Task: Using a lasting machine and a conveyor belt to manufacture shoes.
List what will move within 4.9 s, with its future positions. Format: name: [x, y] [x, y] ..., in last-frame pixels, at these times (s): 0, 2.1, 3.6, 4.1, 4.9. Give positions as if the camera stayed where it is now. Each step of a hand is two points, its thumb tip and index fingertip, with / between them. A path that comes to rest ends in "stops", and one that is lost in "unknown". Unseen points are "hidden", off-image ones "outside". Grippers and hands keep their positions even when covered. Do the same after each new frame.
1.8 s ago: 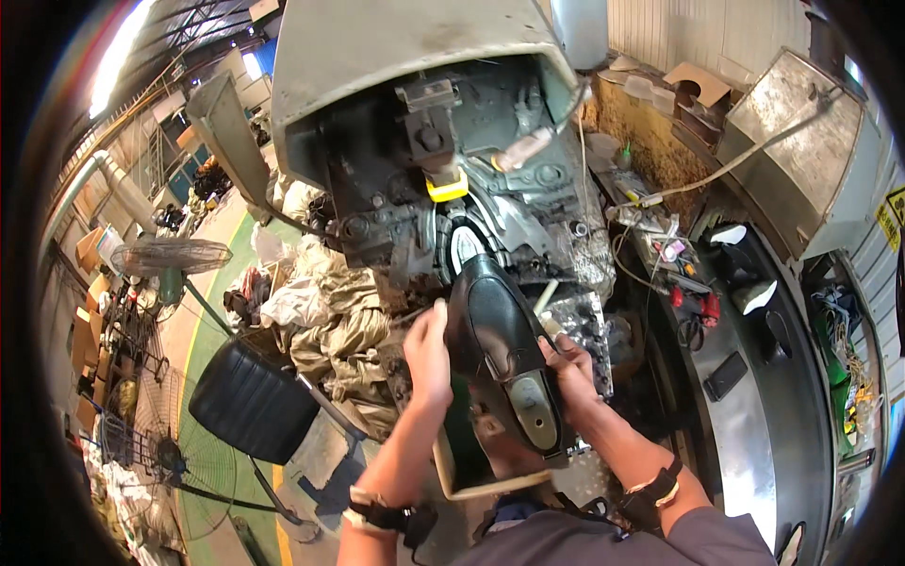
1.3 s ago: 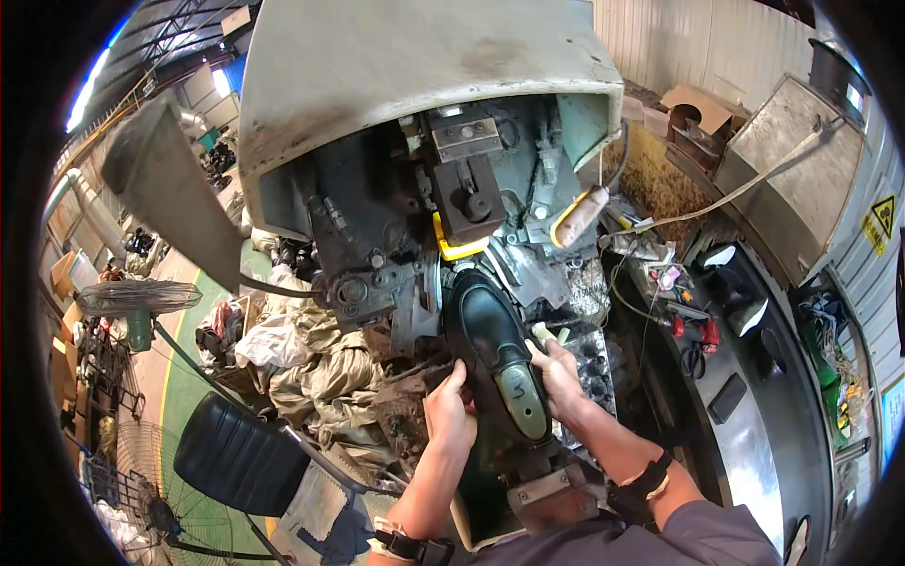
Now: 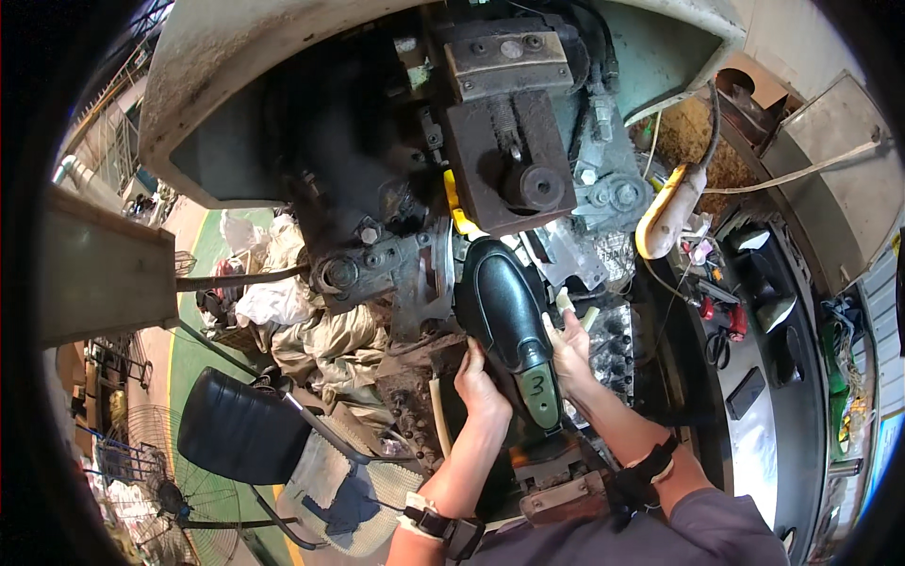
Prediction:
black leather shoe on a green last: [509, 328] [591, 313] hidden [491, 342] [523, 336]
left hand: [470, 339]/[484, 332] outside outside outside outside
right hand: [541, 317]/[553, 296] [600, 364]/[604, 346] [599, 325]/[597, 305] [497, 380]/[536, 309] [526, 385]/[575, 309]

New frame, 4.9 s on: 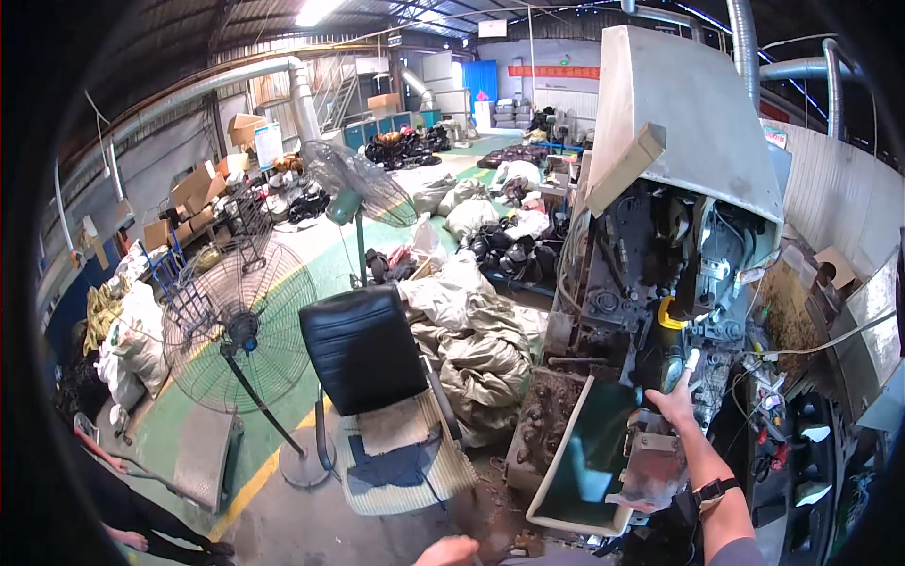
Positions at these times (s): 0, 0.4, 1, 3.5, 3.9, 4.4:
black leather shoe on a green last: [659, 368] [659, 372] [525, 499] hidden hidden hidden
black leather shoe upper: [800, 531] [800, 531] [800, 531] [800, 531] [800, 531] outside
left hand: [478, 550]/[482, 542] [535, 501]/[535, 479] [473, 460]/[483, 464] [650, 550]/[652, 544] [646, 544]/[647, 532] [756, 545]/[757, 543]
right hand: [650, 394]/[692, 365] [662, 384]/[682, 361] [565, 538]/[556, 479] unknown

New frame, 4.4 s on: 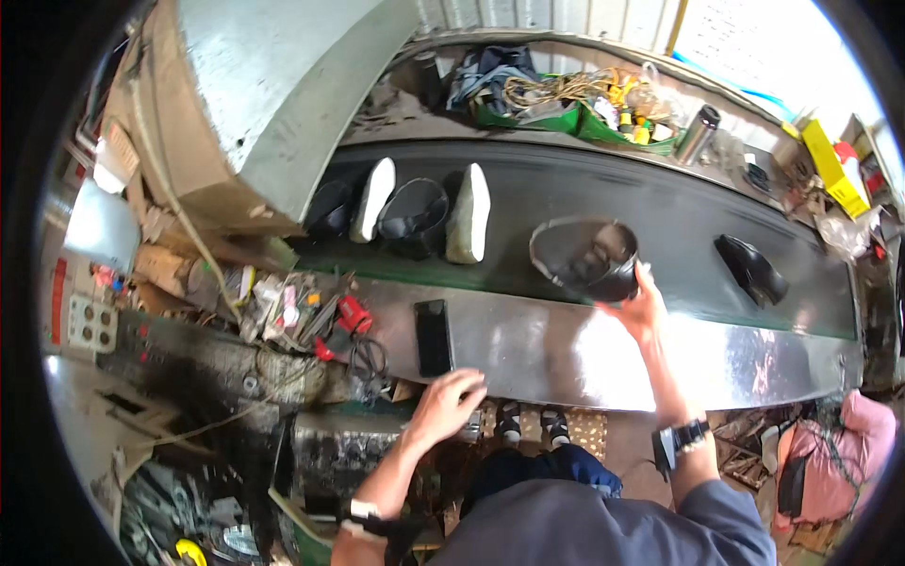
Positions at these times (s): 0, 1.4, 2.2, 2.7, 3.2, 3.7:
black leather shoe upper: [585, 259] [587, 387] [571, 379] [487, 439] outside [268, 544]
green shoe last with white insole: [468, 214] [576, 354] [586, 405] [522, 467] outside [294, 563]
left hand: [483, 391]/[481, 379] [575, 327]/[577, 334] [567, 332]/[540, 323] [430, 413]/[413, 406] outside/[256, 564] outside
right hand: [639, 267]/[637, 259] [604, 463]/[602, 446] [582, 436]/[603, 400] [507, 435]/[499, 418] outside/[312, 558] [271, 549]/[267, 533]

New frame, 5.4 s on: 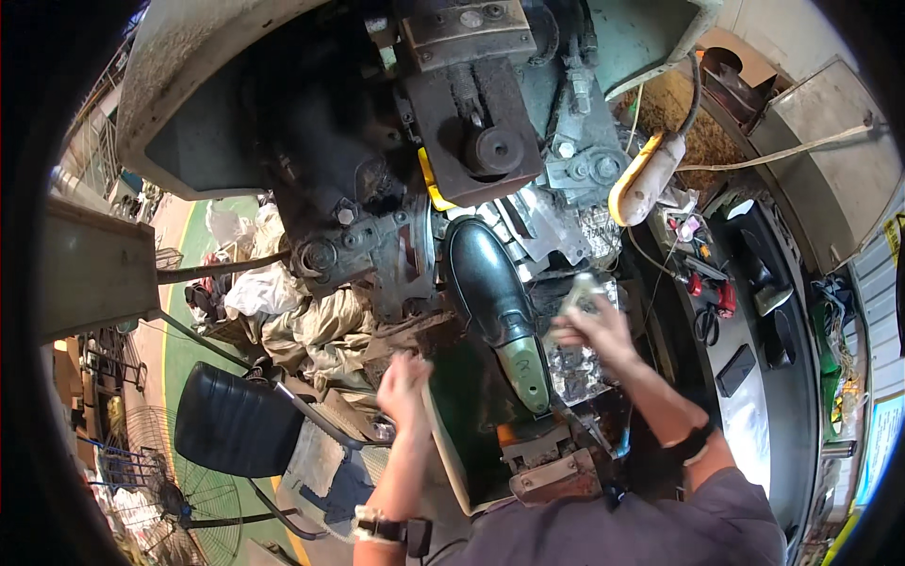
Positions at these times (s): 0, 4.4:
left hand: [399, 357]/[409, 355] [515, 320]/[501, 264]
right hand: [573, 311]/[582, 291] outside

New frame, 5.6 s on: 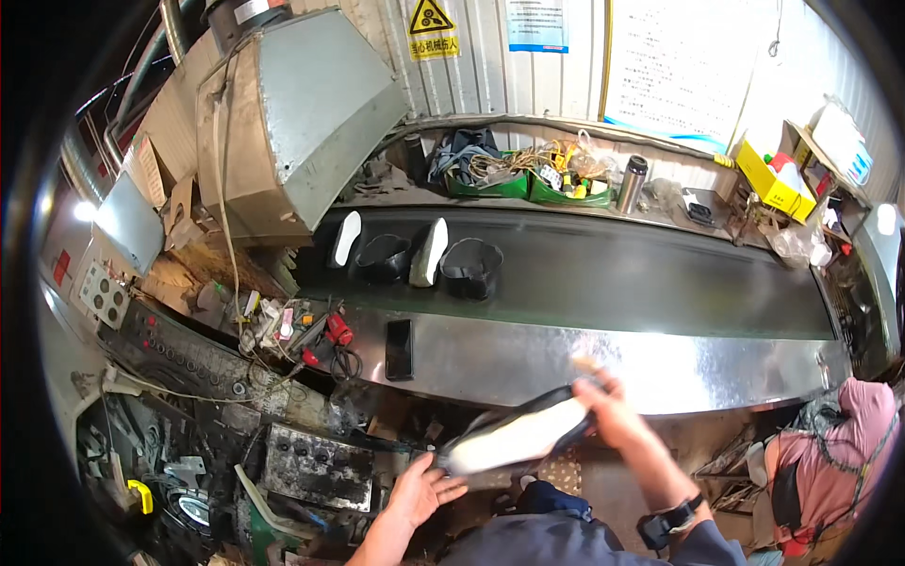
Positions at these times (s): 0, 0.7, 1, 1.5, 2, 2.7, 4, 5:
black leather shoe upper: [512, 429] [726, 310] [726, 310] [726, 310] [726, 310] [726, 310] [726, 310] hidden
green shoe last with white insole: [518, 439] [722, 306] [722, 306] [722, 306] [722, 306] [722, 306] hidden hidden
black leather shoe upper: [471, 267] [471, 267] [483, 263] [549, 357] [592, 353] [506, 364] [425, 420] [212, 523]
green shoe last with white insole: [430, 252] [430, 252] [430, 252] [438, 252] [478, 289] [522, 380] [460, 452] [238, 540]
left hand: [428, 455]/[440, 451] [395, 487]/[381, 468] [389, 464]/[377, 448] [447, 296]/[423, 274] [465, 339]/[478, 321] [491, 331]/[492, 337] [389, 380]/[378, 385] [221, 548]/[229, 544]
right hand: [579, 381]/[580, 364] [517, 305]/[538, 292] [503, 271]/[533, 269] [600, 395]/[582, 392] [631, 403]/[620, 389] [531, 434]/[533, 424] [449, 397]/[449, 381] [224, 506]/[223, 500]

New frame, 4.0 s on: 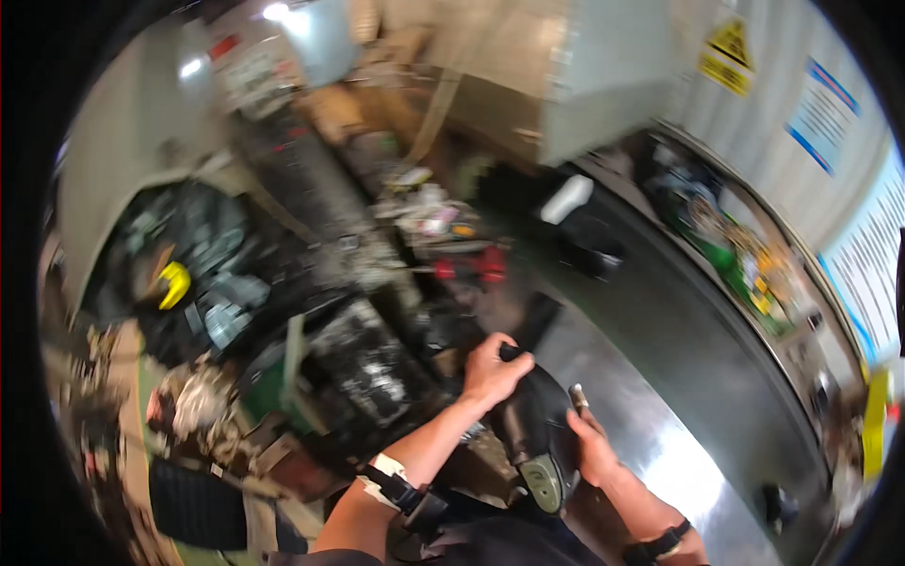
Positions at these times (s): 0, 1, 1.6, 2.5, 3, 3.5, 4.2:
black leather shoe upper: [534, 417] [236, 347] [240, 343] [249, 346] [246, 333] [251, 342] hidden
green shoe last with white insole: [540, 467] [251, 382] [257, 375] [273, 387] [276, 378] [290, 374] hidden
left hand: [528, 356]/[510, 349] [226, 372]/[237, 373] [233, 364]/[241, 360] [243, 365]/[253, 357] [240, 369]/[257, 355] [245, 360]/[265, 365] outside
right hand: [570, 414]/[573, 393] [262, 342]/[265, 335] [264, 335]/[268, 330] [263, 332]/[276, 327] [278, 337]/[268, 355] [273, 339]/[276, 358] [244, 388]/[243, 340]

